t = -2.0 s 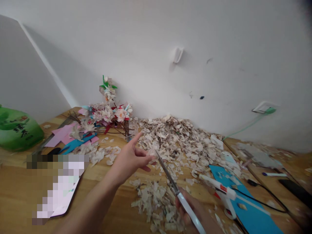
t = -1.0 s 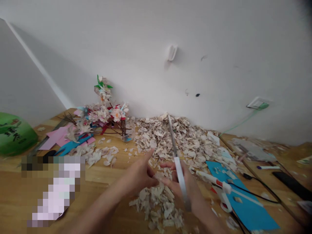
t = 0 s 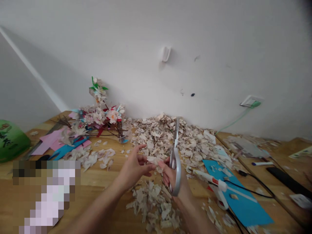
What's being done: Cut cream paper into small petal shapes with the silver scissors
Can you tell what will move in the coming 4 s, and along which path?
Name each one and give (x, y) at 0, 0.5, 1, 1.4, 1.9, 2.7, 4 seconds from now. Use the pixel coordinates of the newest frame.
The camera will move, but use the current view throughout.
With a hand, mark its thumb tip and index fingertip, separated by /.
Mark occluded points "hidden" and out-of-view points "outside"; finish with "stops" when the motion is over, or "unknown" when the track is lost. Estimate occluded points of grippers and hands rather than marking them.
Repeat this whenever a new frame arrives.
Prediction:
silver scissors: (175, 153) (177, 152) (177, 154) (179, 156) (181, 156) stops
left hand: (159, 164)/(147, 147) (159, 166)/(145, 146) (155, 158)/(149, 145) (153, 155)/(145, 146) (152, 154)/(145, 148) (154, 155)/(149, 151) (154, 157)/(150, 152)
right hand: (159, 158)/(166, 162) (161, 157)/(168, 160) (165, 161)/(167, 161) (163, 167)/(167, 165) (164, 165)/(168, 165) (164, 166)/(169, 165) (164, 164)/(170, 164)

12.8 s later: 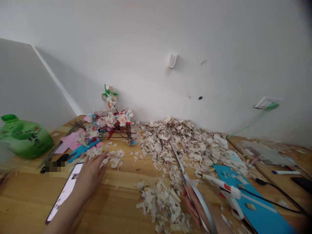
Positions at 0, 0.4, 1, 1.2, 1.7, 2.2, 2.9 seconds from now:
silver scissors: (186, 179) (179, 174) (171, 169) (180, 168) (180, 169) (179, 169) (177, 168)
cream paper piece: hidden hidden hidden (163, 179) (162, 185) (163, 187) (162, 181)
left hand: (106, 162)/(110, 152) (136, 175)/(137, 161) (152, 180)/(152, 165) (152, 176)/(149, 167) (158, 182)/(154, 172) (157, 182)/(153, 172) (157, 179)/(154, 168)

